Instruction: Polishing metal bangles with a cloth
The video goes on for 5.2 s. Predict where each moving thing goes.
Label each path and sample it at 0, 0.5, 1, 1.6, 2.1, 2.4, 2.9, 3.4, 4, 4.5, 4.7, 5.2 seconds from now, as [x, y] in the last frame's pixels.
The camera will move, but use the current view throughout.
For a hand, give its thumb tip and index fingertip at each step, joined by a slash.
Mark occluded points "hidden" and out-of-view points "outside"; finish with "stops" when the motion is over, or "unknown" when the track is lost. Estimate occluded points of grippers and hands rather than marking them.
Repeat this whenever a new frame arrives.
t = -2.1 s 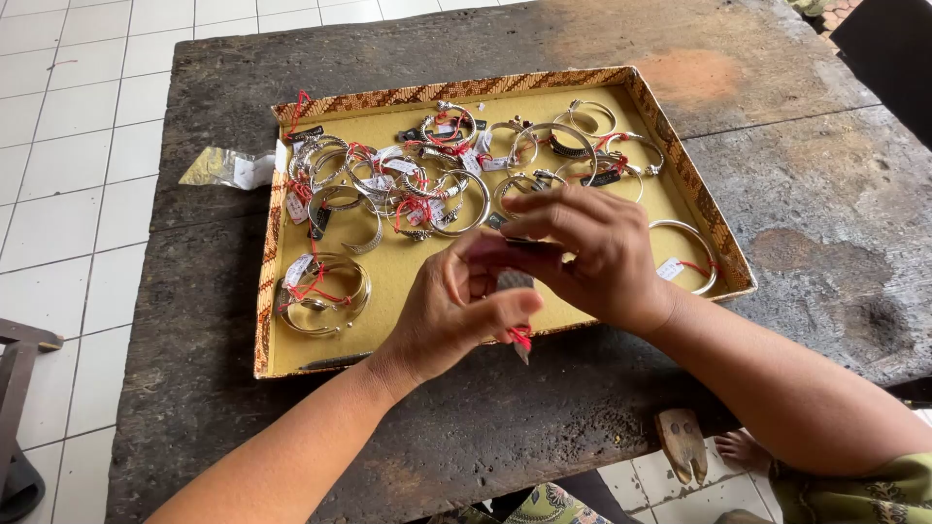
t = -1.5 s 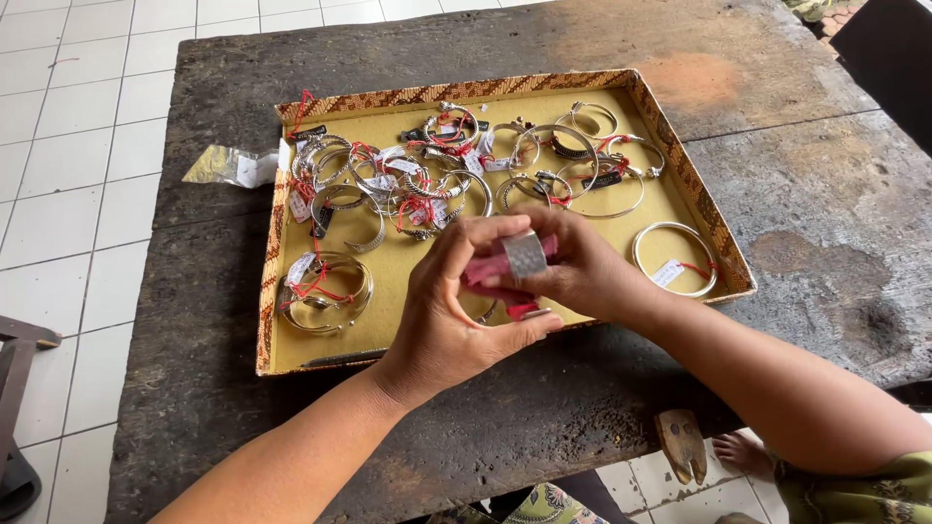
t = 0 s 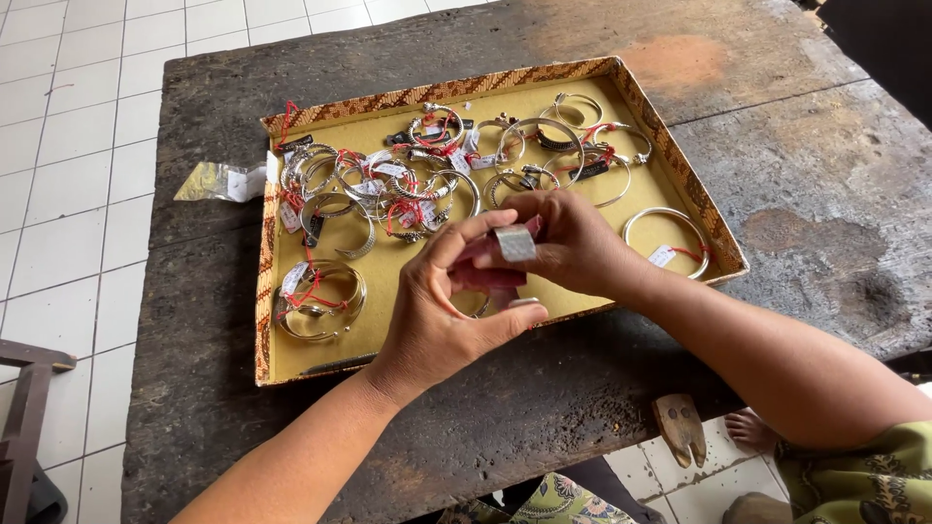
wide hammered silver cuff bangle: [513, 262] [495, 251] [517, 266] [499, 260] [527, 270] [508, 261] [513, 277] [538, 276] [503, 275] [478, 260] [473, 252] [463, 249]
dark pink polishing cloth: [491, 265] [498, 239] [492, 262] [493, 239] [490, 276] [492, 250] [503, 247] [496, 284] [500, 246] [527, 272] [517, 271] [513, 256]
black price tag with red string: [508, 302] [518, 312] [511, 308] [514, 332] [521, 304] [526, 325] [519, 325] [530, 312] [496, 312] [441, 285] [447, 276] [442, 272]
left hand: [550, 315]/[514, 215] [523, 290]/[500, 217] [556, 320]/[522, 218] [528, 302]/[515, 229] [541, 313]/[523, 222] [539, 306]/[514, 230] [522, 292]/[520, 253] [541, 318]/[535, 233] [502, 271]/[518, 247] [451, 225]/[490, 220] [449, 219]/[480, 213] [437, 220]/[467, 210]
right hand: [475, 267]/[489, 256] [490, 243]/[498, 234] [488, 266]/[502, 251] [484, 246]/[496, 244] [484, 293]/[488, 264] [490, 251]/[504, 212] [488, 247]/[518, 231] [493, 306]/[487, 278] [490, 240]/[500, 232] [509, 288]/[508, 267] [501, 279]/[503, 271] [493, 255]/[503, 267]

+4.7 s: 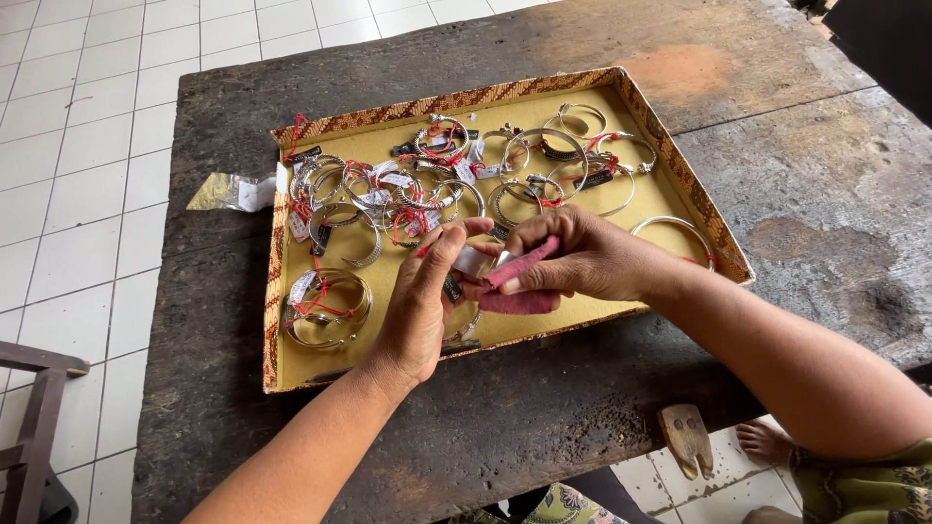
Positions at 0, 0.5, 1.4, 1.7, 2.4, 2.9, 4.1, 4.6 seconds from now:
dark pink polishing cloth: [521, 282] [517, 267] [507, 264] [506, 264] [507, 264] [510, 265] [512, 258] [514, 251]
black price tag with red string: [451, 287] [445, 283] hidden hidden hidden hidden [465, 306] [470, 315]
left hand: [453, 231]/[484, 224] [442, 233]/[472, 222] [456, 243]/[483, 221] [448, 246]/[486, 239] [444, 245]/[483, 238] [453, 252]/[487, 242] [438, 229]/[481, 220] [488, 241]/[505, 216]
right hand: [505, 290]/[507, 282] [497, 266]/[508, 278] [493, 269]/[498, 277] [494, 274]/[479, 273] [489, 270]/[496, 279] [493, 279]/[505, 289] [489, 276]/[496, 283] [487, 275]/[508, 277]

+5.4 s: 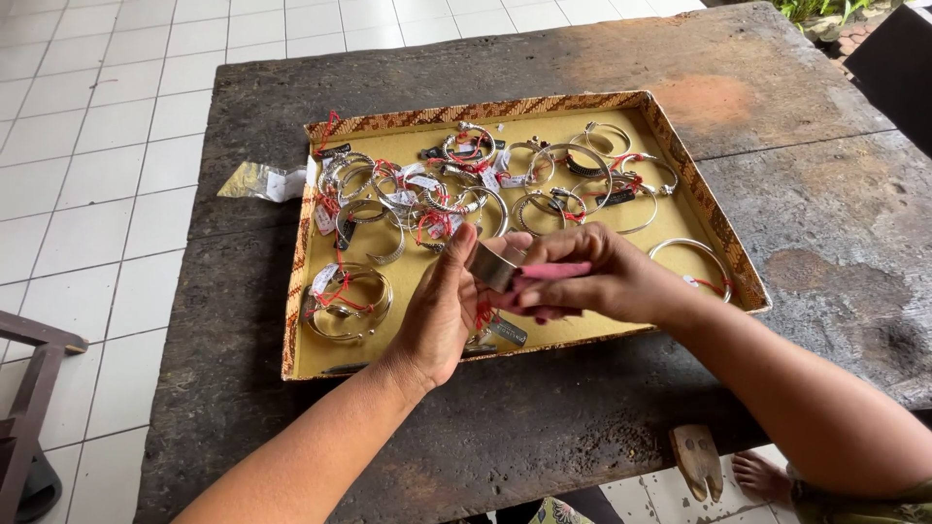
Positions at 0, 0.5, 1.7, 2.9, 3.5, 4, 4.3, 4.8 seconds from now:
wide hammered silver cuff bangle: [494, 268] [482, 309] [492, 295] [541, 245] [525, 256] [520, 266] [528, 254] [521, 271]
dark pink polishing cloth: [542, 285] [529, 306] [524, 331] [569, 189] [524, 237] [517, 242] [535, 229] [539, 293]
left hand: [463, 228]/[523, 233] [479, 231]/[505, 226] [473, 239]/[514, 260] [530, 269]/[533, 279] [538, 270]/[540, 271] [536, 276]/[542, 278] [541, 275]/[552, 272] [536, 286]/[527, 294]
right hand: [521, 308]/[531, 302] [507, 328]/[517, 315] [499, 356]/[511, 321] [576, 186]/[561, 165] [549, 236]/[507, 198] [533, 254]/[512, 198] [552, 237]/[516, 211] [541, 309]/[544, 306]

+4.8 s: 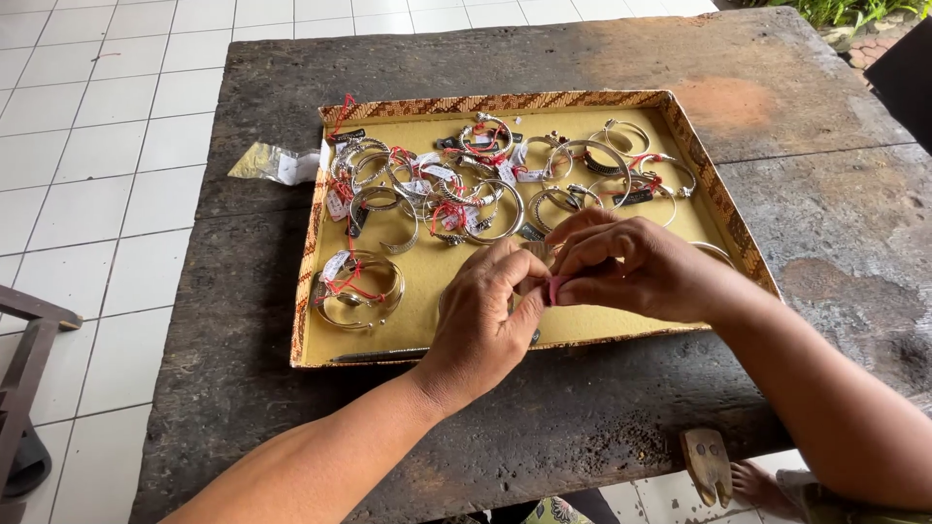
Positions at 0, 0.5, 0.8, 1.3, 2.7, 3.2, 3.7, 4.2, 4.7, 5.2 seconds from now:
wide hammered silver cuff bangle: [537, 265] [589, 288] [552, 280] [551, 284] [546, 278] [560, 282] [532, 263] [526, 235] [520, 256] [578, 235]
dark pink polishing cloth: [555, 288] [618, 278] [581, 283] [575, 290] [574, 280] [596, 286] [575, 284] [556, 274] [548, 284] [626, 220]
left hand: [553, 281]/[543, 289] [570, 294]/[575, 294] [568, 273]/[568, 280] [560, 281]/[555, 286] [554, 275]/[555, 291] [538, 277]/[543, 286] [498, 211]/[517, 203] [539, 246]/[526, 215] [501, 215]/[538, 221] [521, 239]/[559, 271]
right hand: [556, 305]/[559, 302] [633, 285]/[630, 300] [583, 291]/[595, 306] [562, 296]/[578, 306] [626, 280]/[624, 295] [595, 289]/[586, 296] [563, 292]/[565, 313] [546, 289]/[549, 299] [532, 297]/[544, 313] [633, 188]/[606, 226]

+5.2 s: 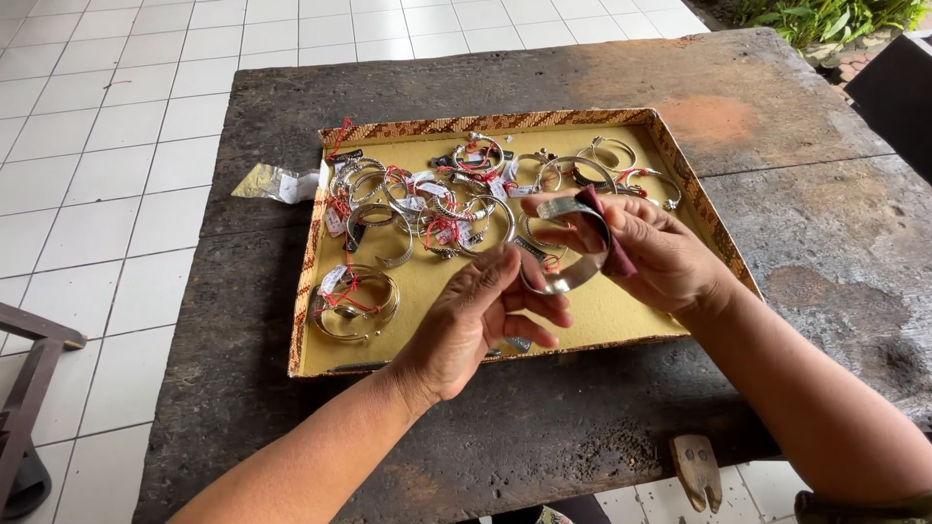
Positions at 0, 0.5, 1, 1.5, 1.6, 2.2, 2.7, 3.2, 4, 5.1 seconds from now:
wide hammered silver cuff bangle: [562, 247] [542, 221] [551, 230] [549, 249] [545, 268] [562, 250] [550, 250] [574, 256] [536, 236] [508, 274]
dark pink polishing cloth: [606, 233] [556, 198] [544, 213] [558, 219] [544, 222] [528, 237] [547, 219] [535, 226] [567, 202] [535, 282]
left hand: [509, 251]/[546, 282] [524, 259]/[531, 276] [536, 274]/[537, 286] [550, 280]/[542, 309] [540, 271]/[543, 304] [559, 289]/[542, 309] [543, 273]/[547, 309] [569, 301]/[540, 310] [521, 260]/[522, 253] [473, 235]/[512, 199]
right hand: [611, 202]/[588, 239] [564, 231]/[542, 186] [552, 245]/[534, 218] [556, 226]/[547, 219] [556, 225]/[544, 213] [531, 243]/[522, 263] [551, 229]/[542, 217] [535, 235]/[528, 258] [562, 217]/[558, 202] [535, 288]/[537, 277]

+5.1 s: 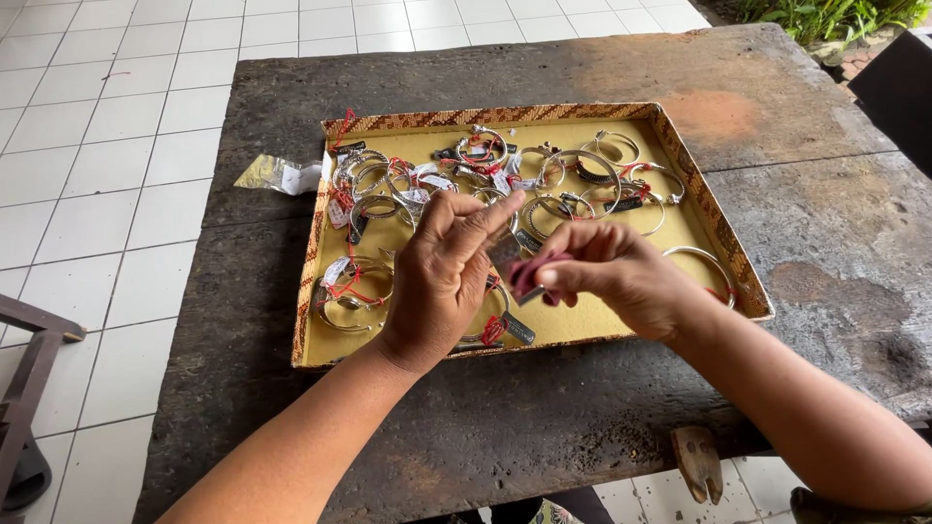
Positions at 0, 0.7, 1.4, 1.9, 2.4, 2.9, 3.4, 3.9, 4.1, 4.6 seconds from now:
wide hammered silver cuff bangle: [513, 266] [544, 295] [541, 271] [545, 272] [554, 286] [557, 289] [559, 293] [547, 292] [551, 282] [542, 291]
dark pink polishing cloth: [539, 275] [541, 261] [539, 246] [532, 264] [547, 262] [566, 260] [537, 285] [548, 260] [541, 263] [553, 258]
left hand: [479, 227]/[518, 191] [535, 255]/[548, 255] [561, 312]/[539, 238] [567, 317]/[545, 225] [575, 325]/[556, 243] [578, 330]/[562, 248] [574, 334]/[564, 245] [564, 301]/[553, 264] [576, 326]/[549, 243] [555, 294]/[553, 265]
right hand: [539, 281]/[541, 271] [514, 280]/[530, 229] [536, 249]/[537, 230] [521, 285]/[536, 268] [539, 272]/[561, 260] [544, 273]/[572, 252] [538, 283]/[547, 260] [543, 264]/[554, 248] [535, 263]/[548, 250] [544, 267]/[570, 249]

